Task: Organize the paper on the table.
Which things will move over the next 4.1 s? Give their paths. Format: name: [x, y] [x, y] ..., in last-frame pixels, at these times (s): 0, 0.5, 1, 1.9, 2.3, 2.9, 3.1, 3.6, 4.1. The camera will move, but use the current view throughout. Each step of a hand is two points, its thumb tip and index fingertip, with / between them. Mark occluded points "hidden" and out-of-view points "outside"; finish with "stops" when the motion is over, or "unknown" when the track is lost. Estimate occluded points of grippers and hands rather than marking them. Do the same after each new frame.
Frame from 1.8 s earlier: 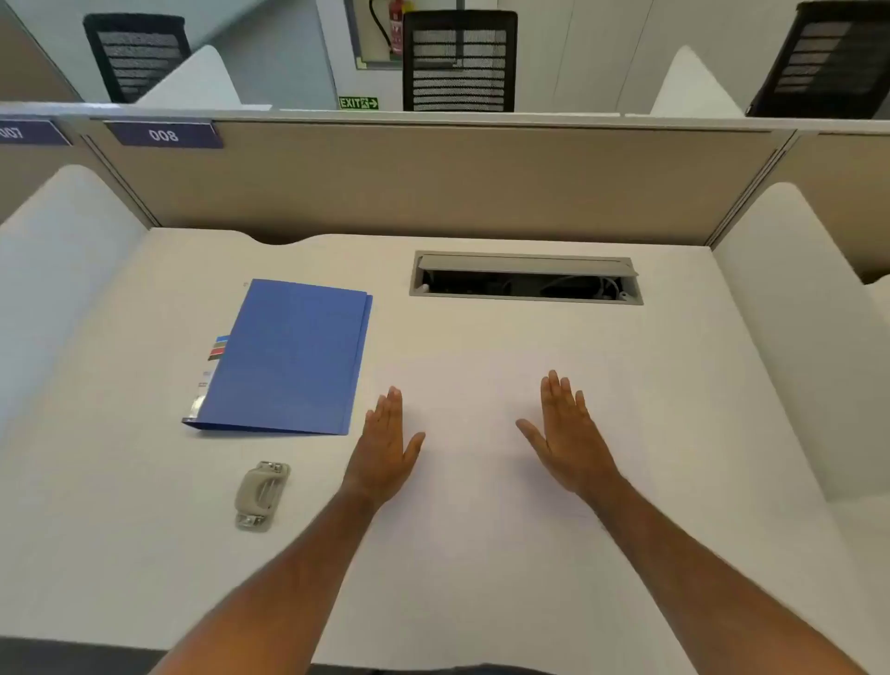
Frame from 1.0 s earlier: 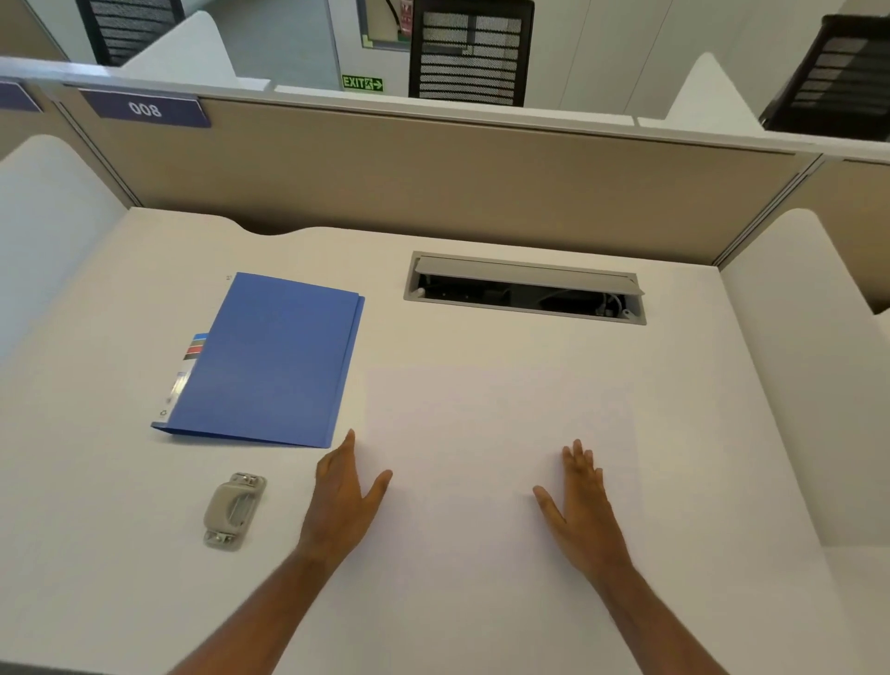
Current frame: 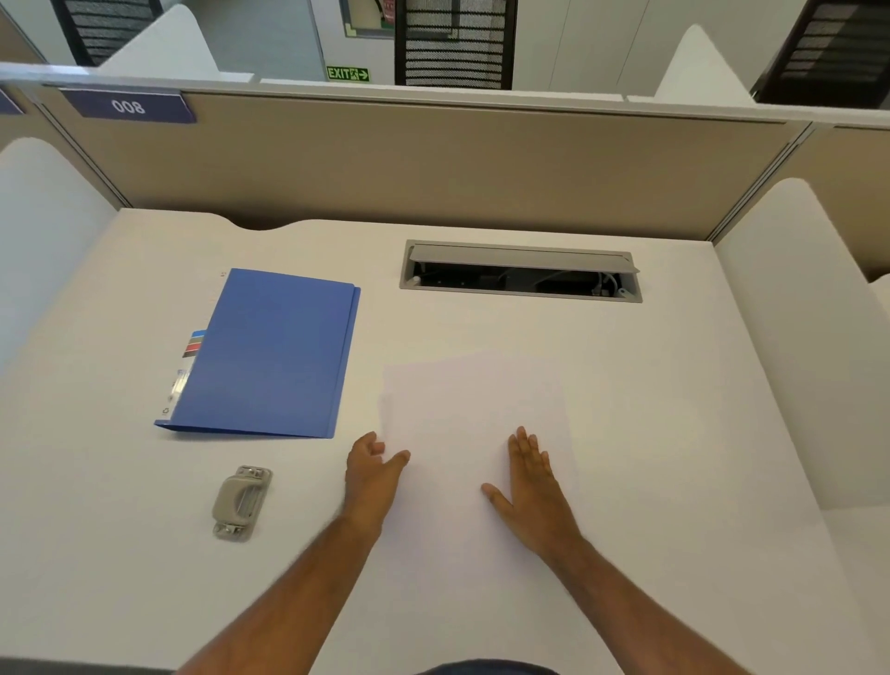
stack of white paper: [476, 466] [467, 471] [468, 470] [464, 473] [465, 462] [478, 379] [484, 352] [478, 398] [476, 405]
left hand: [406, 449]/[377, 435] [410, 456]/[393, 443] [428, 449]/[411, 437] [425, 443]/[419, 437] [422, 447]/[420, 425] [413, 396]/[410, 381] [419, 387]/[413, 363] [428, 407]/[419, 380] [429, 403]/[420, 378]
right hand: [488, 480]/[519, 433] [497, 474]/[525, 428] [501, 473]/[537, 431] [481, 485]/[524, 439] [502, 458]/[534, 426] [531, 371]/[540, 355] [530, 369]/[556, 338] [510, 400]/[535, 372] [501, 404]/[514, 379]

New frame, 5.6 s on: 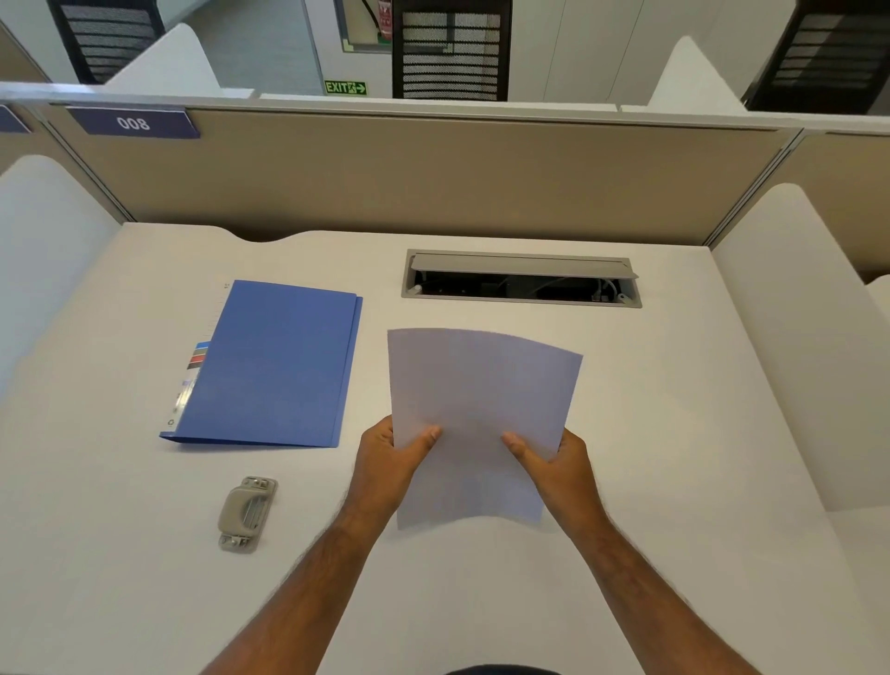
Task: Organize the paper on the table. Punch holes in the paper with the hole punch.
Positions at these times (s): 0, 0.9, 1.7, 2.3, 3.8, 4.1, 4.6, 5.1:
stack of white paper: [477, 425] [470, 460] [489, 481] [489, 482] [467, 444] stops
grey metal hole punch: [248, 514] [248, 514] [249, 514] [335, 496] [399, 433] stops
left hand: [433, 421]/[425, 417] [429, 442]/[417, 428] [240, 495]/[238, 502] [327, 483]/[331, 495] [396, 423]/[391, 425] [399, 423]/[391, 421] [397, 400]/[381, 400] [401, 379]/[397, 384]
right hand: [508, 435]/[516, 427] [510, 456]/[513, 443] [522, 480]/[527, 464] [523, 482]/[526, 465] [498, 441]/[502, 429] stops

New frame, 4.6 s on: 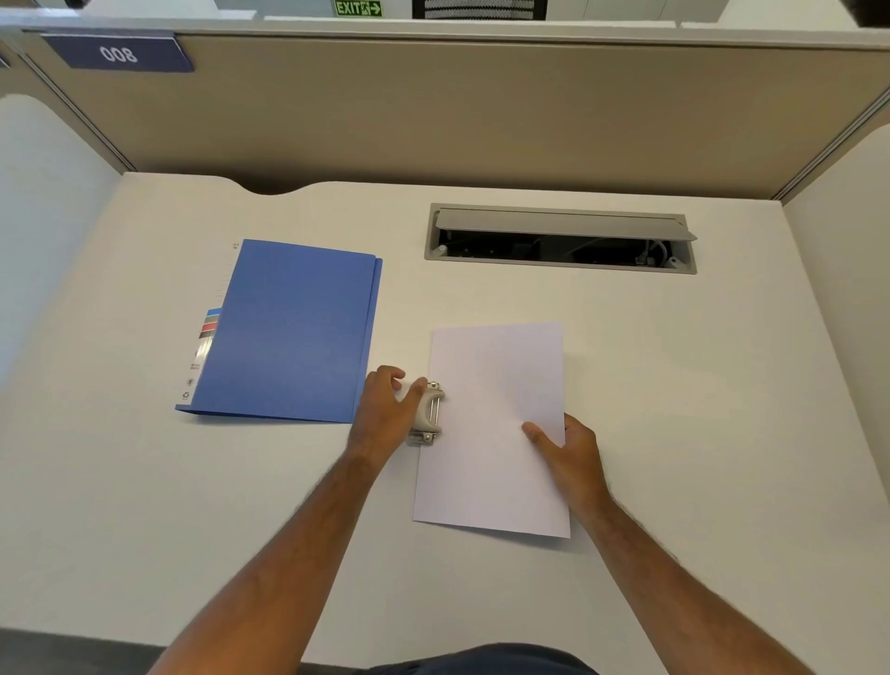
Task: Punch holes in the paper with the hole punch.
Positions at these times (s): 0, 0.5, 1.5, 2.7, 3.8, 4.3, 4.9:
stack of white paper: [494, 426] [493, 425] [495, 423] [496, 428] [500, 454] [496, 448] [533, 447]
grey metal hole punch: [426, 413] [425, 412] [426, 412] [425, 412] [423, 438] stops
left hand: [422, 377]/[404, 376] [425, 353]/[421, 357] [402, 366]/[418, 360] [438, 391]/[416, 375] [434, 417]/[415, 400] [439, 405]/[422, 393] [447, 417]/[425, 402]
right hand: [529, 423]/[534, 412] [529, 423]/[532, 413] [528, 423]/[532, 411] [534, 428]/[535, 416] [537, 456]/[539, 446] [534, 449]/[535, 441] [570, 453]/[570, 442]

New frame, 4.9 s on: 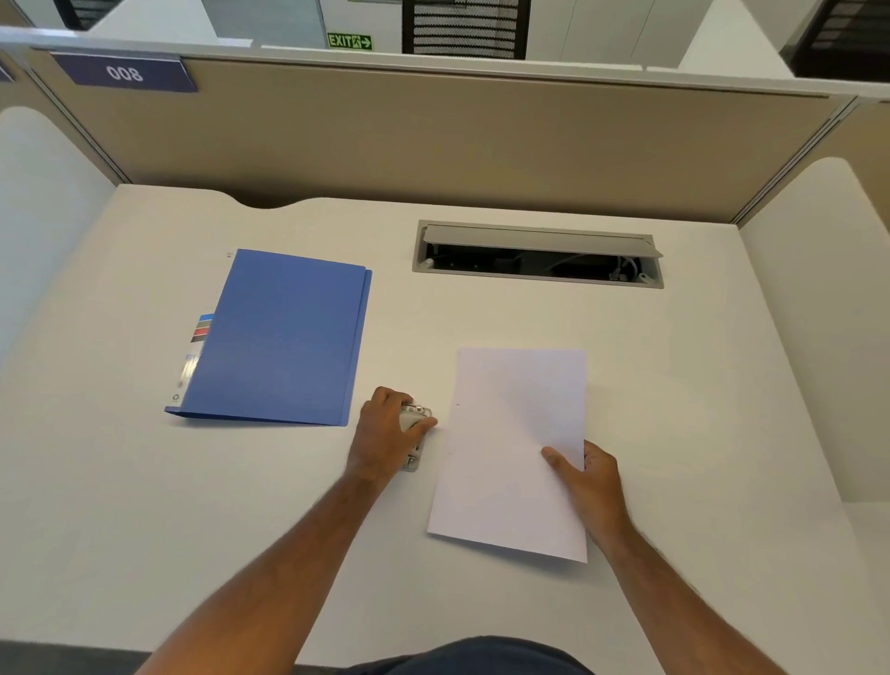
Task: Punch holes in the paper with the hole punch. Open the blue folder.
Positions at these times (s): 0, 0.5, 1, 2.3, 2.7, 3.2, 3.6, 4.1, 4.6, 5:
stack of white paper: [515, 447] [523, 450] [523, 453] [521, 452] [523, 451] [537, 446] [546, 436] [565, 429] [594, 401] [568, 425]
grey metal hole punch: [412, 436] [347, 478] [271, 482] hidden [241, 491] stops
blue ring binder folder: [277, 337] [277, 337] [277, 337] [286, 342] [341, 350] [389, 369] [431, 390] [451, 402] [451, 395] [381, 404]
left hand: [432, 418]/[412, 405] [370, 458]/[353, 438] [298, 457]/[279, 443] [318, 404]/[296, 371] [365, 417]/[345, 378] [423, 450]/[395, 419] [462, 500]/[453, 445] [449, 497]/[440, 447] [406, 483]/[400, 433] [334, 469]/[321, 440]
right hand: [549, 451]/[549, 441] [553, 454]/[556, 446] [554, 457]/[556, 449] [551, 454]/[553, 450] [555, 454]/[557, 453] [568, 450]/[569, 449] [577, 443]/[578, 441] [594, 438]/[594, 438] [602, 420]/[598, 413] [588, 434]/[589, 428]

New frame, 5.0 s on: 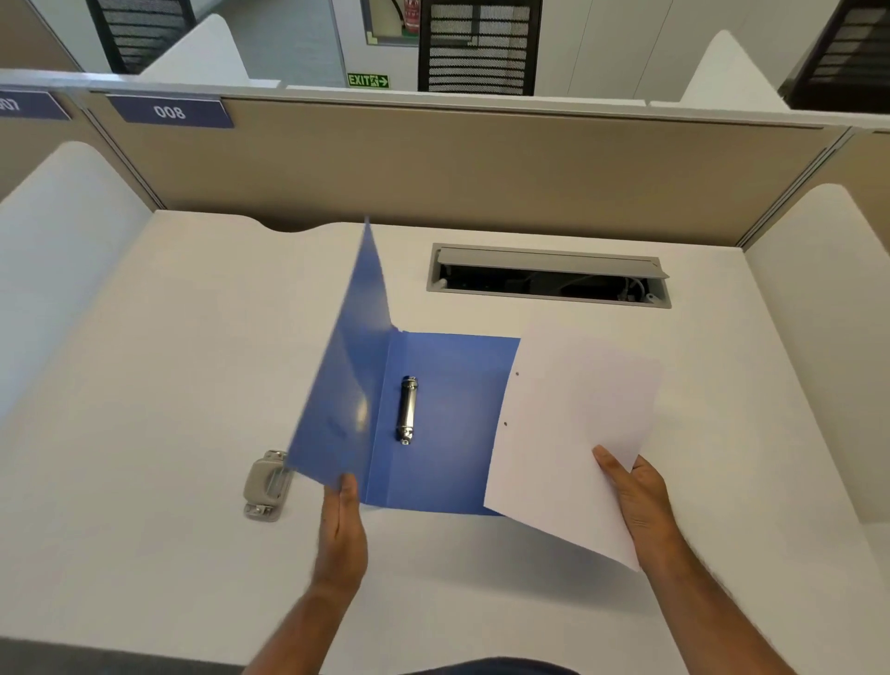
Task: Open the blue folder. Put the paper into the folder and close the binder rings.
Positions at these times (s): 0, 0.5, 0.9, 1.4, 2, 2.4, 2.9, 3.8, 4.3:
stack of white paper: [578, 438] [529, 444] [529, 460] [522, 447] [526, 453] [527, 450] [526, 451] [526, 451] [531, 441]
blue ring binder folder: [396, 415] [402, 414] [413, 422] stops
left hand: [352, 475]/[340, 448] [323, 461]/[337, 450] [340, 480]/[360, 472] [374, 481]/[389, 518] [448, 434]/[442, 432] [441, 433]/[440, 438] [447, 434]/[445, 438] [454, 432]/[450, 438] [434, 440]/[436, 426]
right hand: [599, 447]/[599, 442] [559, 451]/[561, 440] [562, 464]/[562, 453] [553, 447]/[554, 439] [556, 453]/[560, 443] [555, 451]/[558, 442] [556, 451]/[560, 446] [557, 451]/[560, 446] [561, 444]/[563, 440]

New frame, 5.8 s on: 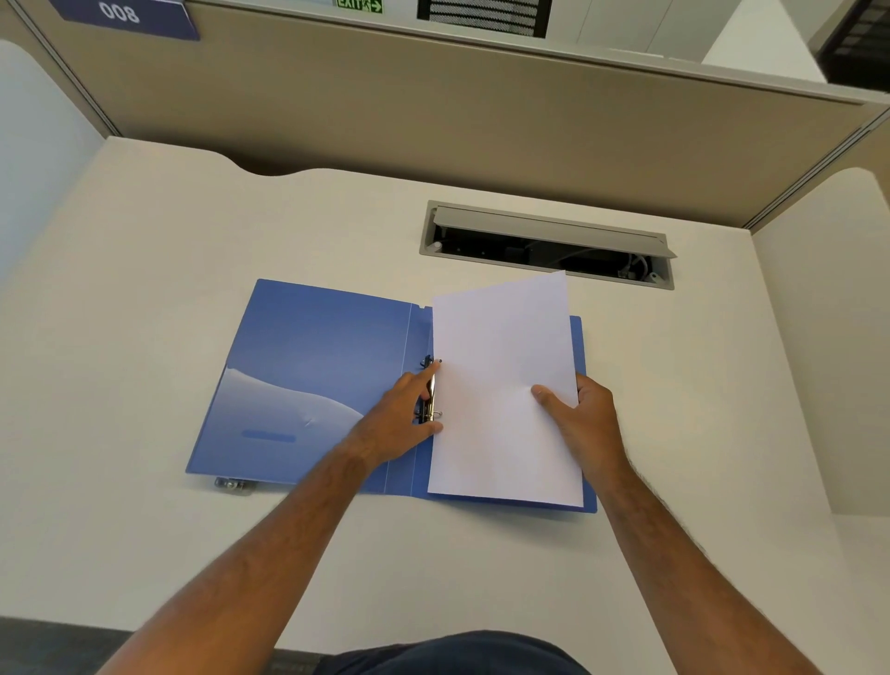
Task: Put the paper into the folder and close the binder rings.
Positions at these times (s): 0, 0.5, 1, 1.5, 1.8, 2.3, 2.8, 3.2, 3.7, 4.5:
left hand: [442, 423]/[435, 362] [445, 419]/[437, 362] [447, 417]/[437, 363] [448, 419]/[437, 364] [446, 422]/[435, 369] [417, 419]/[409, 359] [423, 423]/[419, 356] stops
right hand: [540, 382]/[548, 374] [538, 380]/[548, 372] [542, 383]/[550, 376] [540, 387]/[548, 378] [536, 395]/[546, 388] [543, 415]/[572, 396] [447, 419]/[464, 367] [441, 419]/[454, 361] stops

